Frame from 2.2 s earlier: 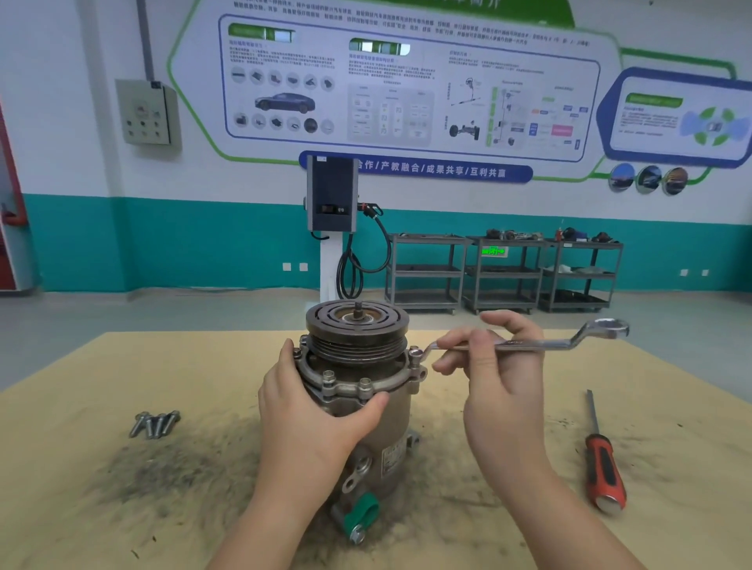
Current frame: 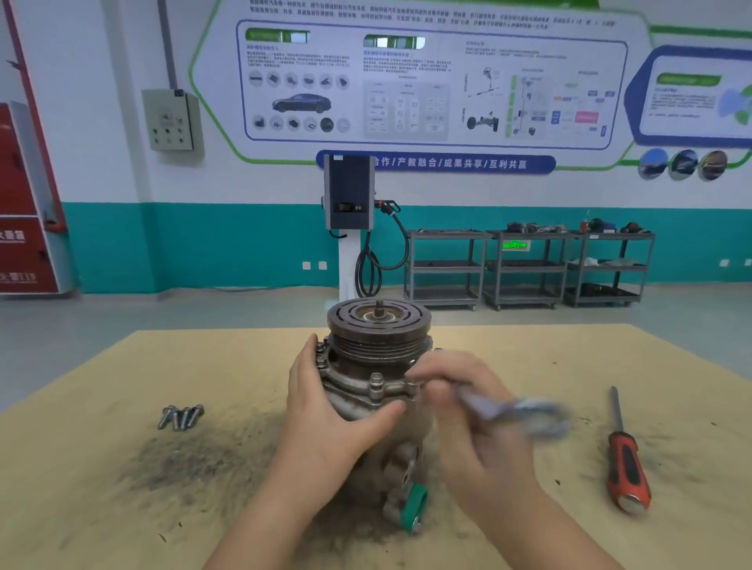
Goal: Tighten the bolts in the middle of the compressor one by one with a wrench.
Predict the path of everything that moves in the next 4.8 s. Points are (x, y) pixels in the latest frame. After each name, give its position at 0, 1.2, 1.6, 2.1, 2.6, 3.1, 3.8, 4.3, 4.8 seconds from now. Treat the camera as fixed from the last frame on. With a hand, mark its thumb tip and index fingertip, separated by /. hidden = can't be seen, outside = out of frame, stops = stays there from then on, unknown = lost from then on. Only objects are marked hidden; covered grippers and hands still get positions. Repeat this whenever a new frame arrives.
silver offset ring wrench: (479, 403) (529, 377) (362, 454) (516, 350) (449, 449) (527, 359) (395, 461) (512, 356) (419, 457)
left hand: (414, 420)/(323, 327) (394, 402)/(339, 345) (385, 419)/(345, 340) (390, 401)/(336, 345) (397, 404)/(321, 335) (393, 395)/(310, 329) (390, 406)/(313, 332) (391, 396)/(311, 331) (397, 408)/(313, 330)
right hand: (406, 346)/(386, 346) (503, 353)/(510, 348) (363, 418)/(365, 403) (485, 342)/(497, 322) (406, 398)/(390, 400) (498, 343)/(490, 333) (372, 415)/(371, 408) (481, 352)/(482, 338) (377, 408)/(373, 405)

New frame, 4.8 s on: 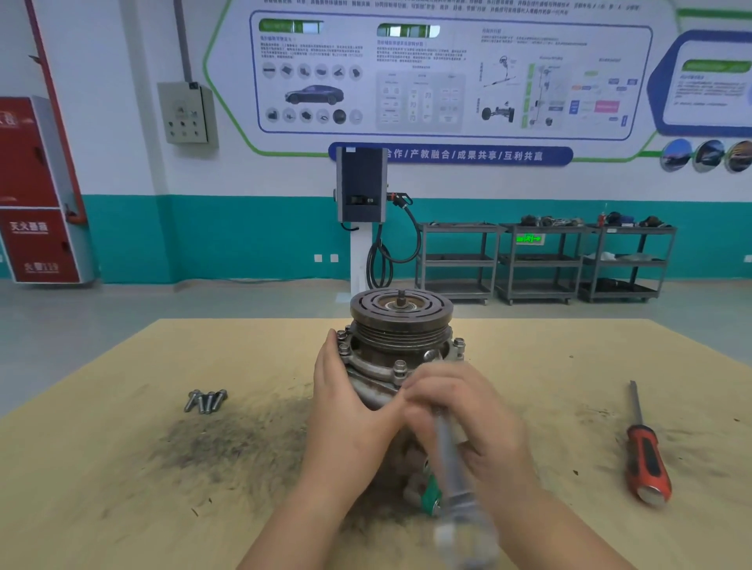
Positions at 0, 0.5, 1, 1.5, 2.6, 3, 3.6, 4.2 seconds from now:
silver offset ring wrench: (447, 441) (532, 348) (550, 394) (546, 358) (457, 446) (571, 389) (483, 345) (502, 329)
left hand: (421, 395)/(336, 318) (414, 383)/(339, 319) (413, 386)/(343, 320) (415, 384)/(348, 322) (419, 387)/(346, 317) (418, 381)/(342, 311) (414, 371)/(404, 377) (420, 383)/(348, 323)
right hand: (406, 392)/(400, 390) (504, 338)/(501, 333) (473, 353)/(461, 349) (502, 343)/(506, 335) (420, 388)/(414, 384) (523, 320)/(503, 353) (479, 323)/(464, 343) (508, 311)/(503, 316)

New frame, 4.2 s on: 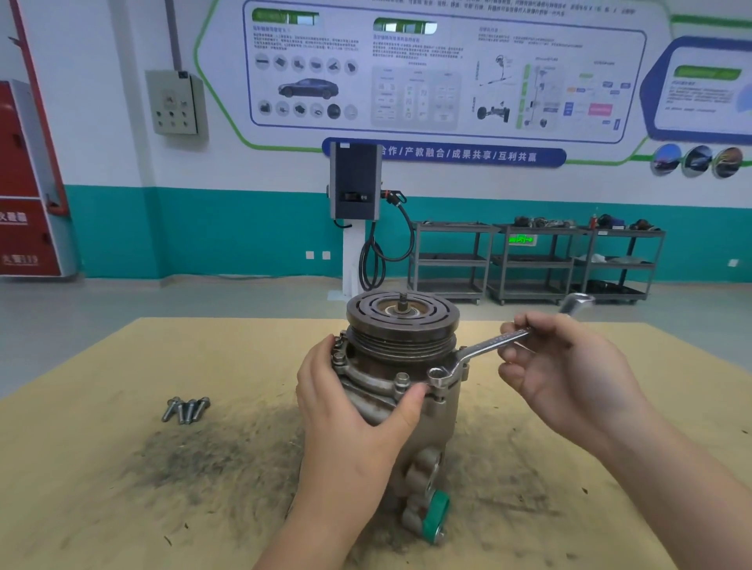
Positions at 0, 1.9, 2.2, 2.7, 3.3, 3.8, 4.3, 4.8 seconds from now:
silver offset ring wrench: (511, 337) (596, 379) (566, 359) (577, 387) (556, 355) (526, 350) (593, 371) (550, 362)
left hand: (423, 399)/(344, 329) (427, 404)/(337, 336) (425, 403)/(337, 341) (444, 411)/(334, 337) stops
right hand: (518, 318)/(513, 324) (530, 312)/(497, 360) (549, 310)/(516, 353) (510, 340)/(519, 397) (541, 313)/(515, 346) (501, 312)/(498, 347) (551, 312)/(514, 360) (523, 319)/(501, 354)

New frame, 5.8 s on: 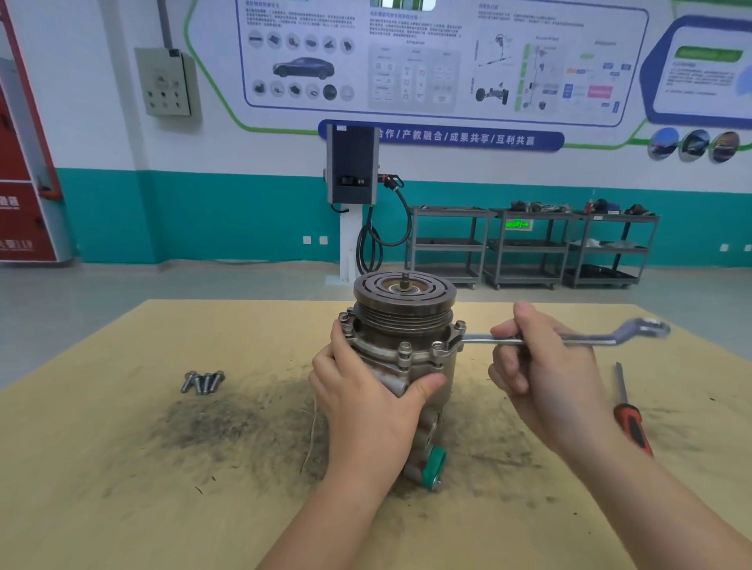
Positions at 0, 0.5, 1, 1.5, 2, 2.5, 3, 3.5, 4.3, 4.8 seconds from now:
silver offset ring wrench: (549, 340) (584, 330) (555, 354) (603, 321) (564, 335) (560, 340) (425, 401) (569, 337) (524, 375) (560, 315)
metal compressor with pulley: (402, 380) (402, 381) (402, 380) (407, 381) (417, 374) (413, 376) (416, 391) (399, 383) (415, 386) (417, 382)
left hand: (440, 372)/(336, 313) (439, 373)/(337, 312) (438, 371)/(336, 313) (462, 363)/(340, 336) (317, 271)/(343, 287) (356, 313)/(380, 311) (391, 338)/(350, 296) (422, 383)/(346, 282) (462, 394)/(352, 292) (441, 396)/(359, 283)
right hand: (518, 302)/(494, 331) (547, 280)/(499, 320) (524, 310)/(496, 343) (573, 271)/(533, 303) (527, 296)/(508, 328) (523, 305)/(513, 336) (416, 351)/(441, 396) (553, 303)/(519, 332) (483, 322)/(488, 371) (544, 283)/(513, 311)

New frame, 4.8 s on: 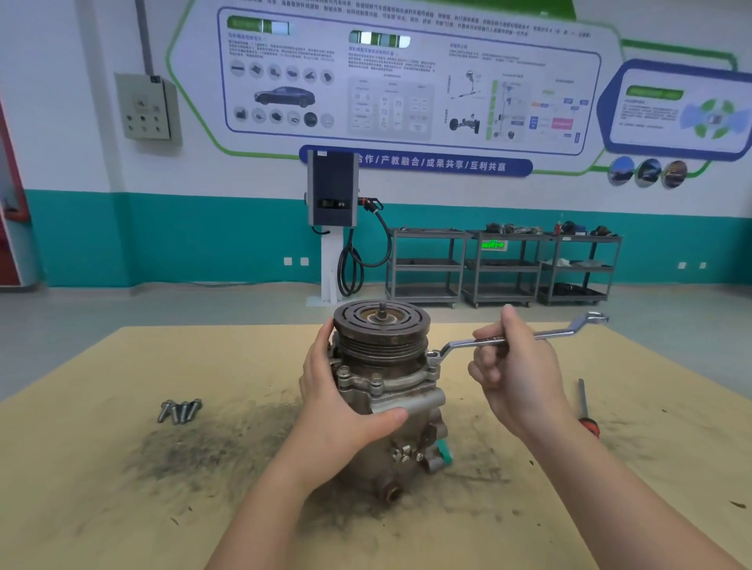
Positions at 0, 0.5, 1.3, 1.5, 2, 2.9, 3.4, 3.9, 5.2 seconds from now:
silver offset ring wrench: (517, 338) (512, 405) (515, 339) (506, 347) (414, 406) (453, 419) (523, 347) (513, 360) (537, 387)
left hand: (410, 417)/(334, 312) (410, 417)/(326, 316) (399, 412)/(327, 322) (396, 406)/(327, 323) (409, 402)/(331, 324) (406, 402)/(329, 325) (401, 410)/(328, 325) stops
right hand: (503, 309)/(476, 335) (476, 360)/(468, 403) (500, 319)/(480, 340) (493, 324)/(481, 345) (394, 372)/(397, 384) (426, 369)/(426, 398) (500, 325)/(476, 349) (491, 339)/(483, 357) (502, 324)/(463, 372)

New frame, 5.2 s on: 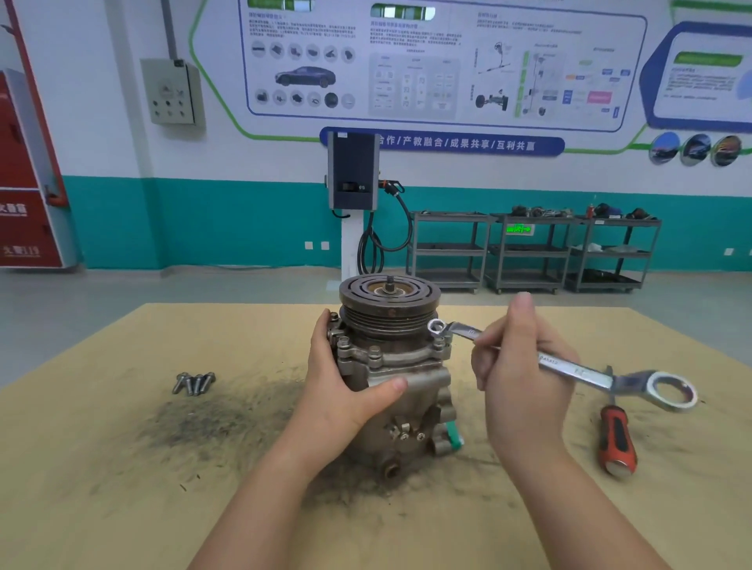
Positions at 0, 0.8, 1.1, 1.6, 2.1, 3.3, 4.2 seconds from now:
silver offset ring wrench: (558, 365) (549, 350) (549, 348) (488, 395) (562, 322) (537, 359) (519, 390)
right hand: (520, 296)/(475, 348) (510, 305)/(487, 337) (501, 311)/(480, 338) (437, 341)/(438, 364) (535, 299)/(492, 322) (486, 323)/(450, 342) (477, 338)/(450, 359)

